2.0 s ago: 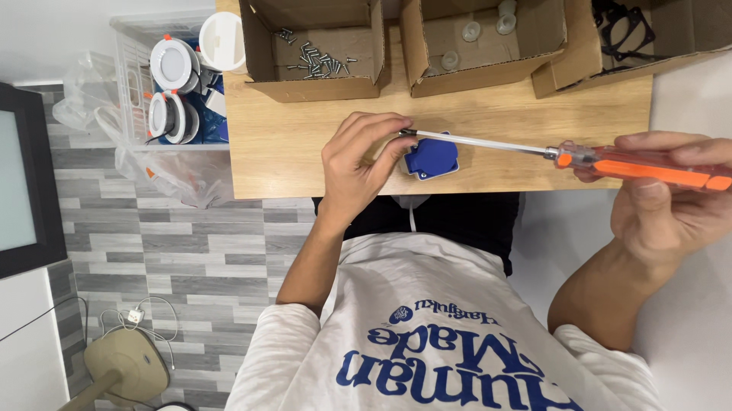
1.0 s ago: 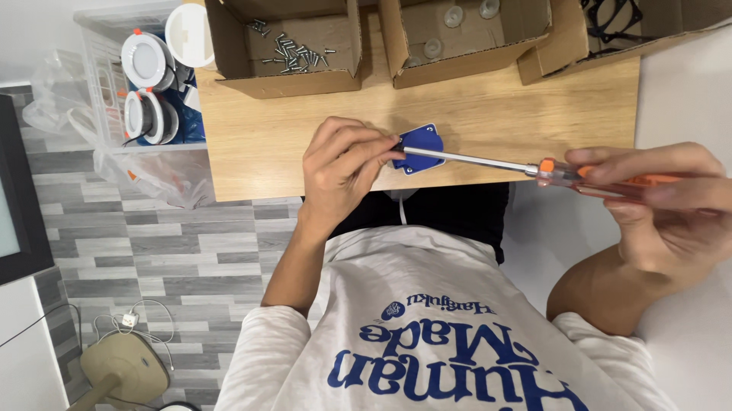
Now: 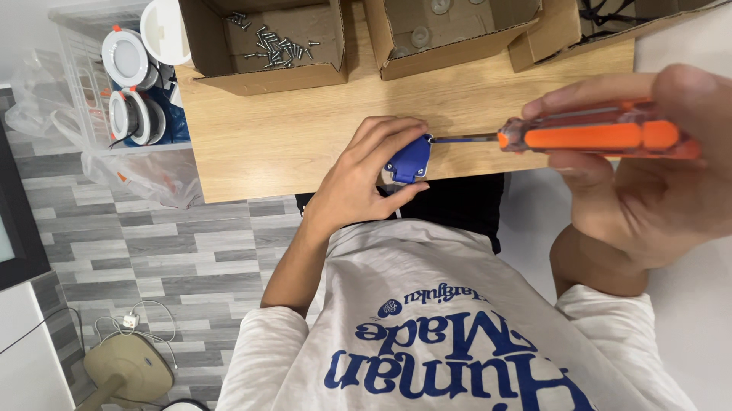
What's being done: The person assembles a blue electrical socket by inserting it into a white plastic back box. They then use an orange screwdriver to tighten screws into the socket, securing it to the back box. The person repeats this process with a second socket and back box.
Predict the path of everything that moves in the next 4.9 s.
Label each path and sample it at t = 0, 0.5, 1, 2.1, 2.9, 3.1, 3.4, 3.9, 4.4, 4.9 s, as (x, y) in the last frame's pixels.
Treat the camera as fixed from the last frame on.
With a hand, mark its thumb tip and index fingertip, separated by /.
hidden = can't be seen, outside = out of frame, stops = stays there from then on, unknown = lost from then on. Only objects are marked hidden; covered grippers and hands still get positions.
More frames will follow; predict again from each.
orange-handled screwdriver: (526, 136) (487, 128) (500, 118) (497, 119) (484, 123) (488, 116) (484, 122) (481, 137) (478, 129) (475, 134)
right hand: (558, 143)/(547, 113) (512, 143)/(528, 75) (448, 112)/(530, 48) (448, 96)/(538, 96) (493, 144)/(524, 65) (468, 121)/(525, 92) (414, 132)/(523, 106) (501, 157)/(497, 100) (428, 138)/(483, 74) (452, 156)/(468, 109)

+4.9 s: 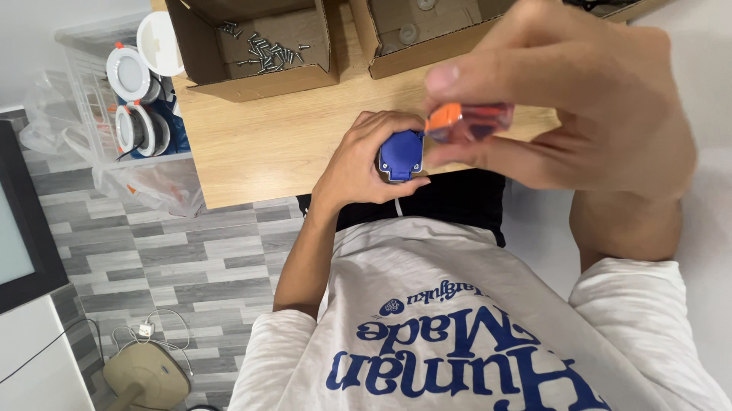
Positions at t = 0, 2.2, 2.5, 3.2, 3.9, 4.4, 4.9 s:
orange-handled screwdriver: (448, 123) hidden (441, 99) (454, 161) (464, 101) (472, 135) (484, 119)
left hand: (432, 189)/(424, 135) (426, 183)/(423, 151) (427, 179)/(423, 147) (425, 178)/(423, 145) (426, 177)/(420, 137) stops

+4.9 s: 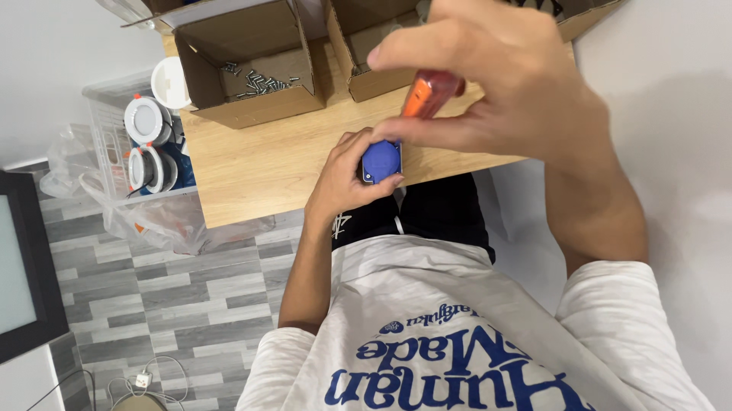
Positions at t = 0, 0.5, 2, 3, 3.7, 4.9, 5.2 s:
orange-handled screwdriver: (421, 103) (419, 113) (461, 95) (435, 124) stops
blue socket with white back box: (381, 162) (383, 161) (383, 164) (355, 149) (390, 140) (381, 148) (377, 156)
left hand: (404, 183)/(393, 146) (406, 183)/(397, 146) (419, 207)/(400, 144) (376, 188)/(344, 128) (384, 147)/(385, 132) (396, 194)/(361, 116) (383, 182)/(362, 118)
right hand: (373, 127)/(383, 70) (440, 113)/(389, 85) (443, 134)/(451, 70) (403, 148)/(398, 127) (413, 155)/(407, 101) (403, 193)/(402, 124) (391, 196)/(394, 128)

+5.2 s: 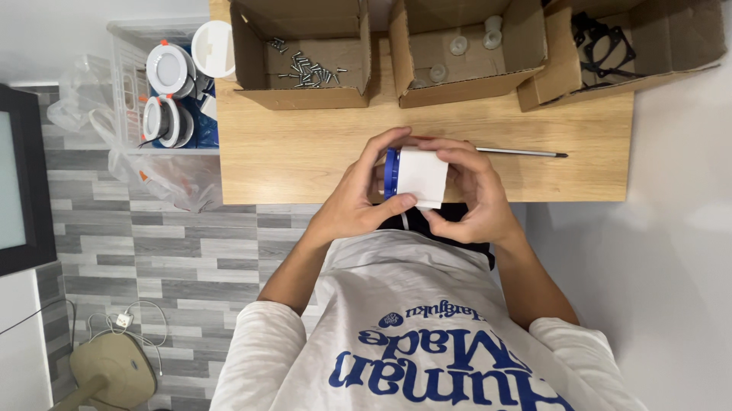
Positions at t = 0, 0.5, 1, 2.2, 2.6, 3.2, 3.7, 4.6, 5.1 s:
blue socket with white back box: (416, 177) (376, 170) (77, 97) hidden hidden hidden hidden hidden hidden
blue socket with black terminal back: hidden hidden hidden hidden hidden hidden outside (403, 163) (409, 172)
left hand: (418, 207)/(409, 135) (393, 202)/(377, 152) (111, 117)/(37, 75) outside outside outside outside (418, 209)/(393, 150) (428, 202)/(407, 167)
right hand: (420, 218)/(442, 155) (426, 197)/(440, 153) (448, 181)/(451, 173) (448, 186)/(444, 183) stops

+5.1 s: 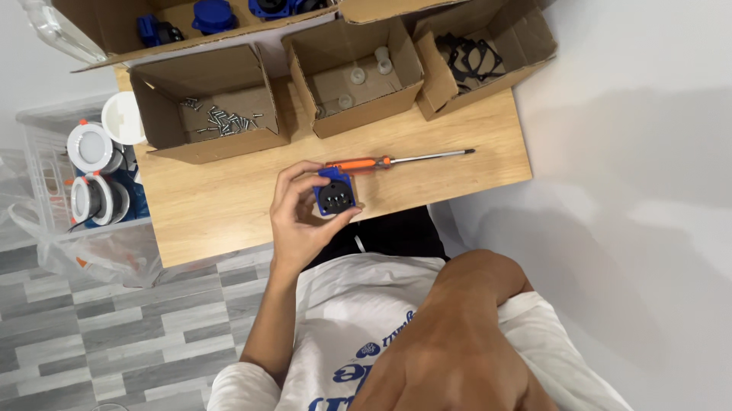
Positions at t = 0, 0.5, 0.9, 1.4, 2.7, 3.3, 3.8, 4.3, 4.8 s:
blue socket with black terminal back: (335, 193) (332, 198) (336, 202) (342, 203) (346, 192) stops
left hand: (360, 217)/(331, 189) (347, 219)/(331, 186) (346, 220)/(337, 191) (363, 220)/(337, 199) (342, 209)/(344, 208) (341, 205)/(343, 203) (342, 207)/(343, 205) (346, 207)/(346, 205) (344, 209)/(347, 213)

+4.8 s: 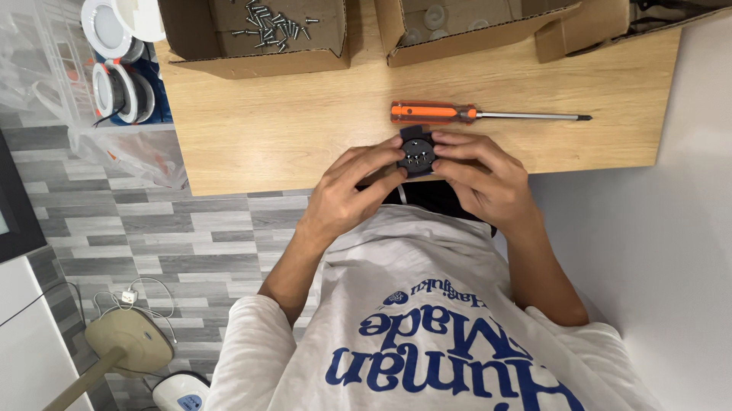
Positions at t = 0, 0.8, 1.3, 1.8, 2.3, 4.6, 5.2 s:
blue socket with black terminal back: (417, 153) (416, 159) (422, 165) (421, 165) (422, 166) (383, 168) (337, 164)
black rubber gasket: (416, 144) (415, 151) (422, 161) (421, 163) (422, 164) (384, 160) (335, 157)
left hand: (406, 177)/(408, 181) (415, 190)/(407, 189) (419, 189)/(410, 174) (421, 192)/(410, 163) (411, 168)/(409, 168) (399, 200)/(386, 124) (337, 201)/(320, 120)
right hand: (437, 168)/(431, 172) (437, 181)/(431, 180) (444, 160)/(437, 152) (441, 158)/(440, 158) (440, 160)/(441, 160) unknown

